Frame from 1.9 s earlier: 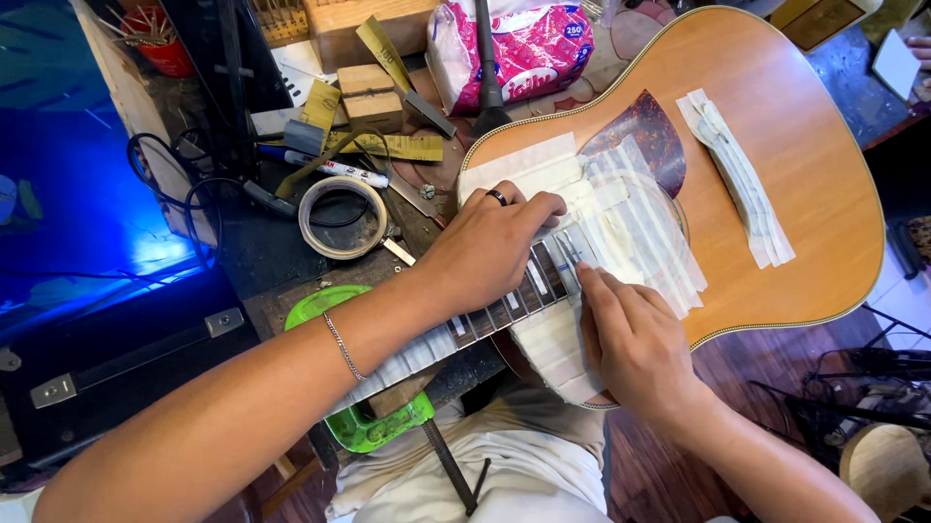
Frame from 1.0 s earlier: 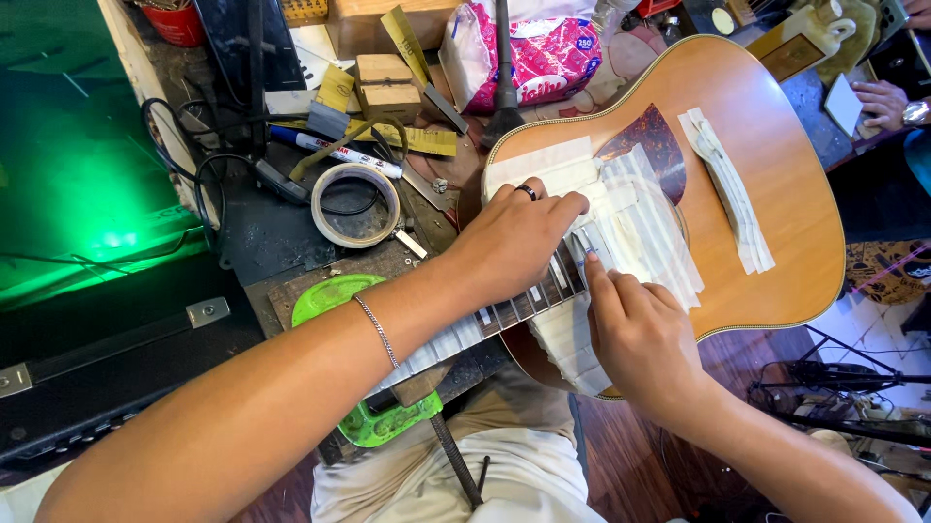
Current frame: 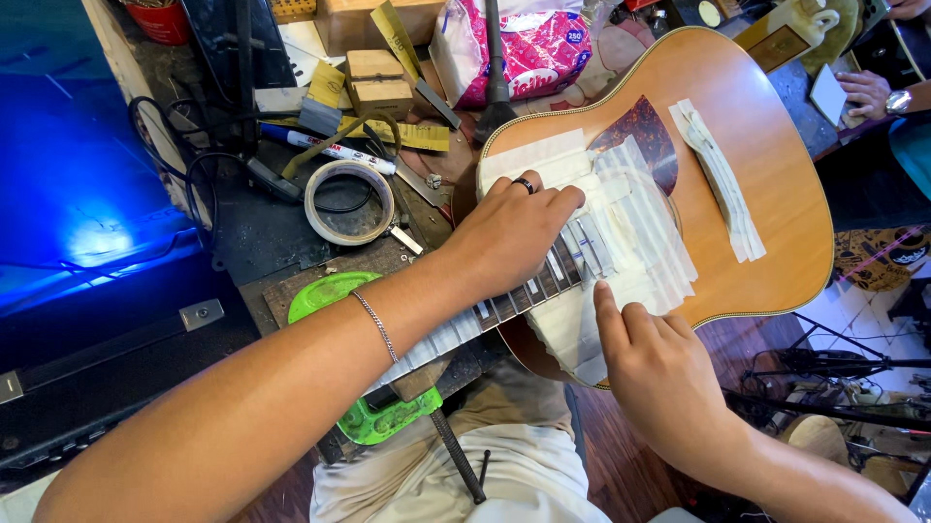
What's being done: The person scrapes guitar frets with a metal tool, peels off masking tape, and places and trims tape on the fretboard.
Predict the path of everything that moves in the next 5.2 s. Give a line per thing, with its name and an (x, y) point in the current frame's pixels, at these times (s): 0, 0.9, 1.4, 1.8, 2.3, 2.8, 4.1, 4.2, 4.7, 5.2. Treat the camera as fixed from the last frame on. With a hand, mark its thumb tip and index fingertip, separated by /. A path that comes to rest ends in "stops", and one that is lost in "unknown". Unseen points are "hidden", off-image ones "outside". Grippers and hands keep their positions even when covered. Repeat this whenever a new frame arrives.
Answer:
flat metal file: (594, 270) (605, 278) (575, 244) (576, 245) (569, 246) (575, 246) (606, 297) (606, 297) (604, 299) (650, 289)
left hand: (536, 227)/(569, 210) (537, 225)/(573, 207) (544, 223)/(572, 208) (542, 222)/(574, 206) (551, 221)/(574, 205) (550, 220)/(574, 203) (547, 211)/(574, 211) (549, 211)/(576, 211) (566, 233)/(572, 230) (578, 267)/(590, 257)
right hand: (627, 345)/(603, 285) (636, 329)/(618, 286) (598, 285)/(588, 259) (591, 295)/(582, 266) (579, 305)/(576, 266) (581, 302)/(578, 263) (614, 359)/(608, 321) (613, 360)/(609, 321) (610, 352)/(603, 308) (667, 354)/(662, 308)

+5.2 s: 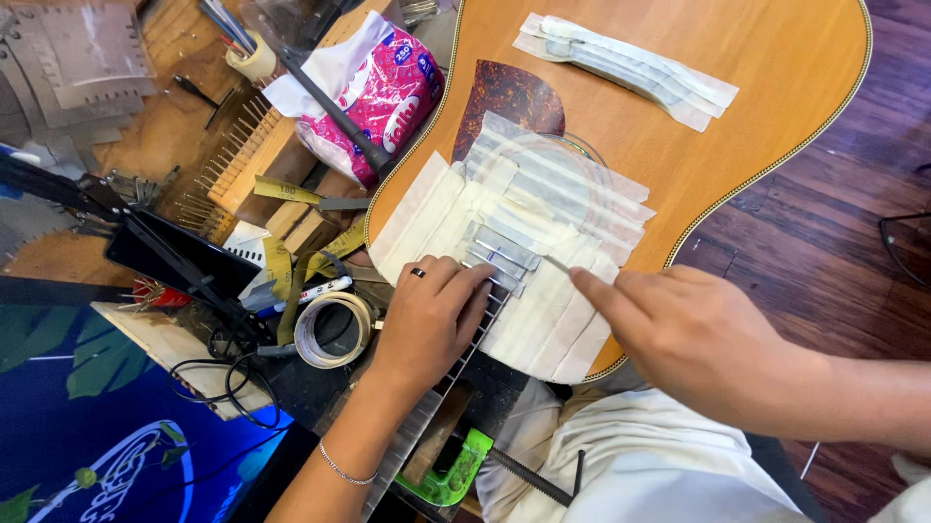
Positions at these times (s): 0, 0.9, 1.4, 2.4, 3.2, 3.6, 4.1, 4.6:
flat metal file: (560, 266) (565, 258) (560, 259) (507, 275) (475, 277) (480, 274) (496, 281) (495, 276)
left hand: (486, 287)/(490, 271) (511, 264)/(494, 266) (435, 228)/(437, 232) (463, 253)/(465, 245) (462, 240)/(464, 240) (463, 238)/(467, 239) (461, 241)/(467, 242) (468, 253)/(463, 250)
right hand: (620, 317)/(580, 279) (593, 278)/(573, 258) (592, 280)/(571, 266) (550, 312)/(519, 284) (513, 313)/(475, 285) (523, 317)/(482, 286) (547, 317)/(498, 290) (548, 314)/(499, 286)

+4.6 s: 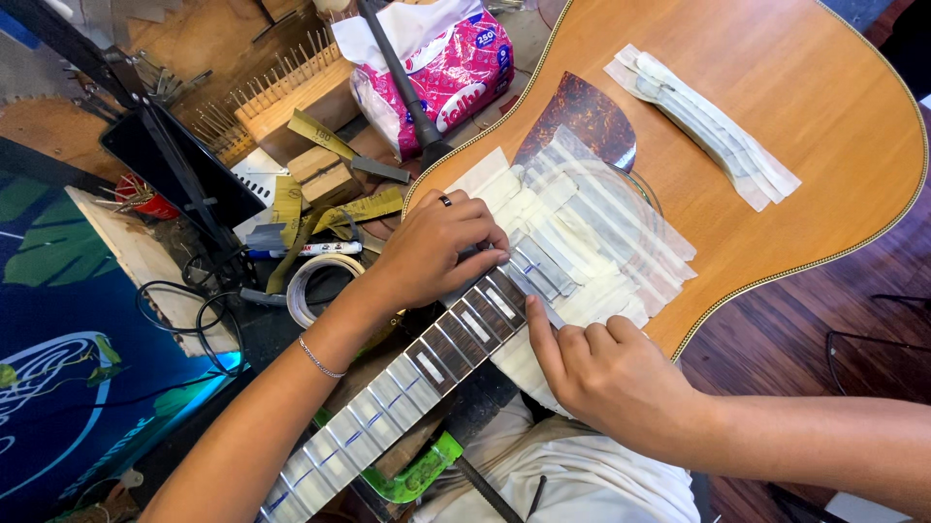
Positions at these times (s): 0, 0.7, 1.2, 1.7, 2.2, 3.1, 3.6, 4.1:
flat metal file: (529, 289) (529, 288) (531, 289) (527, 283) (529, 287) (574, 308) (570, 302) (545, 274)
left hand: (507, 257)/(500, 253) (507, 255)/(497, 249) (506, 252)/(497, 249) (505, 248)/(497, 247) (502, 247)/(498, 245) (456, 235)/(459, 249) (485, 245)/(488, 244) (474, 253)/(499, 250)
right hand: (572, 341)/(531, 300) (571, 339)/(529, 299) (565, 332)/(528, 295) (572, 332)/(532, 295) (565, 332)/(527, 294) (599, 345)/(593, 309) (598, 336)/(587, 301) (579, 293)/(554, 266)

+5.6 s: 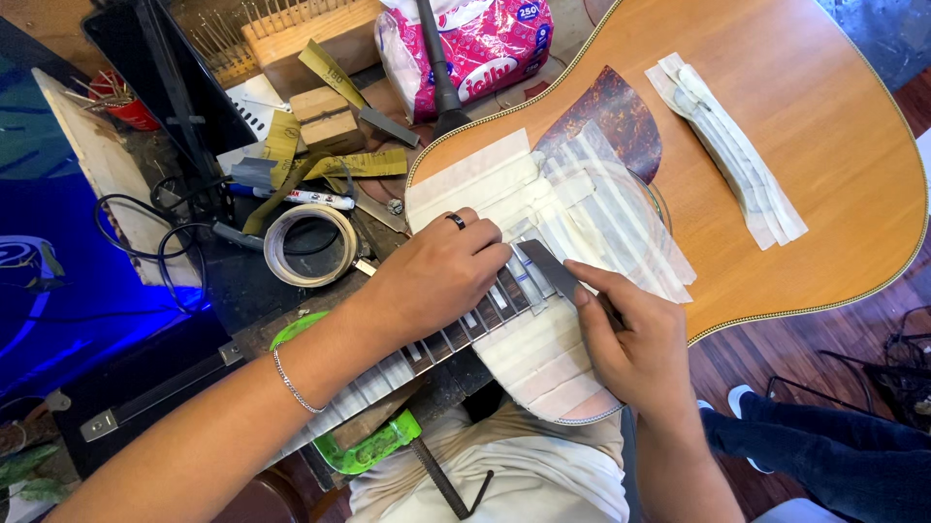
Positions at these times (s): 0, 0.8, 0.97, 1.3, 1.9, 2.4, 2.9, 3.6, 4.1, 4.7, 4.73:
flat metal file: (553, 272) (552, 270) (554, 271) (553, 270) (554, 270) (554, 272) (555, 272) (556, 271) (556, 266) (515, 291) (515, 292)
left hand: (494, 263)/(495, 262) (486, 255)/(501, 256) (482, 242)/(501, 248) (484, 250)/(501, 251) (476, 228)/(487, 240) (502, 258)/(498, 257) (512, 261)/(511, 259) (509, 264)/(505, 261) (493, 248)/(505, 243) (478, 251)/(495, 257) (479, 251)/(495, 257)
right hand: (584, 296)/(567, 271) (585, 294)/(567, 270) (586, 293)/(568, 269) (585, 294)/(568, 269) (586, 292)/(569, 271) (585, 296)/(567, 273) (586, 296)/(568, 272) (584, 294)/(567, 269) (585, 298)/(572, 265) (551, 350)/(531, 308) (549, 351)/(529, 308)

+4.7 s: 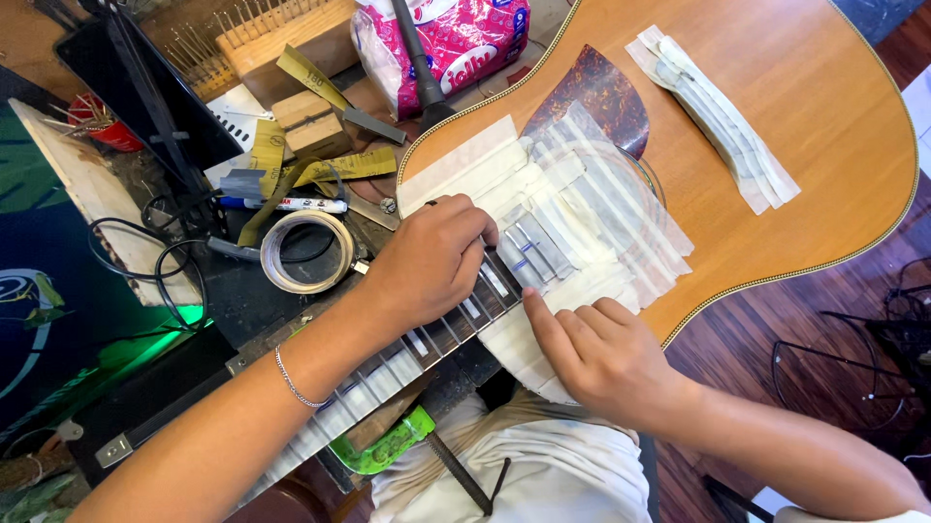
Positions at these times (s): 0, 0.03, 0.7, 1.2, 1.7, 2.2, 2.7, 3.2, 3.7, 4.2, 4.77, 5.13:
flat metal file: (512, 276) (511, 277) (525, 273) (525, 271) (529, 269) (529, 274) (530, 269) (535, 272) (544, 262) (537, 271) (534, 273) (554, 269)
left hand: (471, 240)/(489, 244) (472, 240)/(489, 244) (477, 239)/(500, 249) (472, 235)/(495, 248) (476, 236)/(499, 248) (479, 238)/(500, 250) (478, 238)/(497, 247) (477, 235)/(500, 246) (480, 228)/(511, 235) (479, 234)/(502, 239) (480, 236)/(504, 234) (485, 243)/(511, 238)
right hand: (552, 331)/(529, 291) (550, 331)/(527, 292) (545, 327)/(532, 302) (541, 322)/(531, 302) (542, 323)/(532, 303) (547, 327)/(535, 306) (544, 321)/(535, 301) (550, 315)/(541, 298) (567, 313)/(553, 291) (562, 321)/(548, 301) (562, 323)/(547, 304) (570, 313)/(562, 301)

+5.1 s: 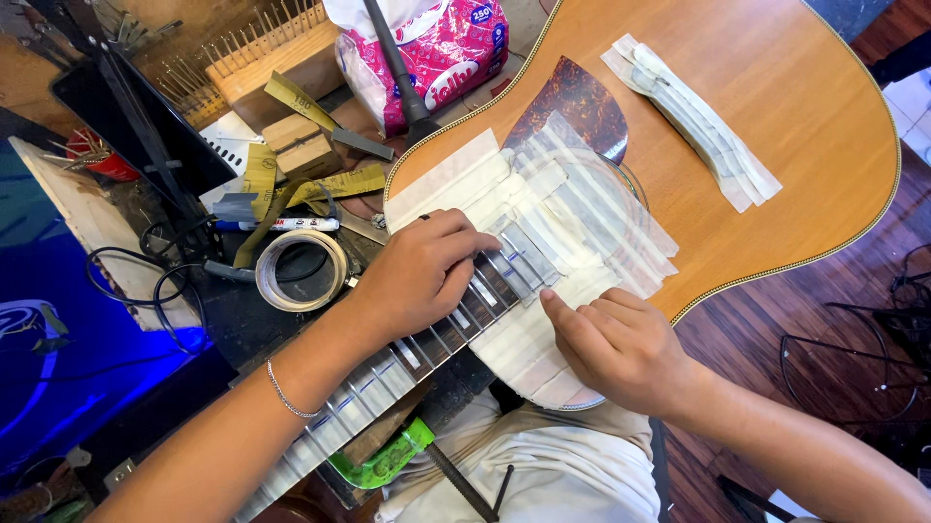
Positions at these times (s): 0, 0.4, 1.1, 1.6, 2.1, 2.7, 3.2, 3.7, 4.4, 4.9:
flat metal file: (532, 276) (534, 273) (588, 263) (592, 268) (591, 251) (589, 231) stops
small piece of masking tape: hidden hidden (457, 209) (473, 222) (470, 216) (478, 231) (479, 236) (462, 222) hidden hidden
left hand: (468, 253)/(494, 248) (479, 250)/(503, 245) (447, 206)/(459, 220) (465, 215)/(473, 236) (466, 218)/(471, 238) (474, 229)/(485, 227) (468, 235)/(483, 230) (439, 231)/(479, 207) (444, 224)/(457, 221) (474, 236)/(480, 209)
right hand: (554, 319)/(546, 307) (560, 314)/(546, 301) (618, 291)/(618, 271) (615, 276)/(617, 256) (571, 308)/(569, 288) (538, 320)/(528, 303) (548, 308)/(536, 297) (555, 303)/(545, 286) stops

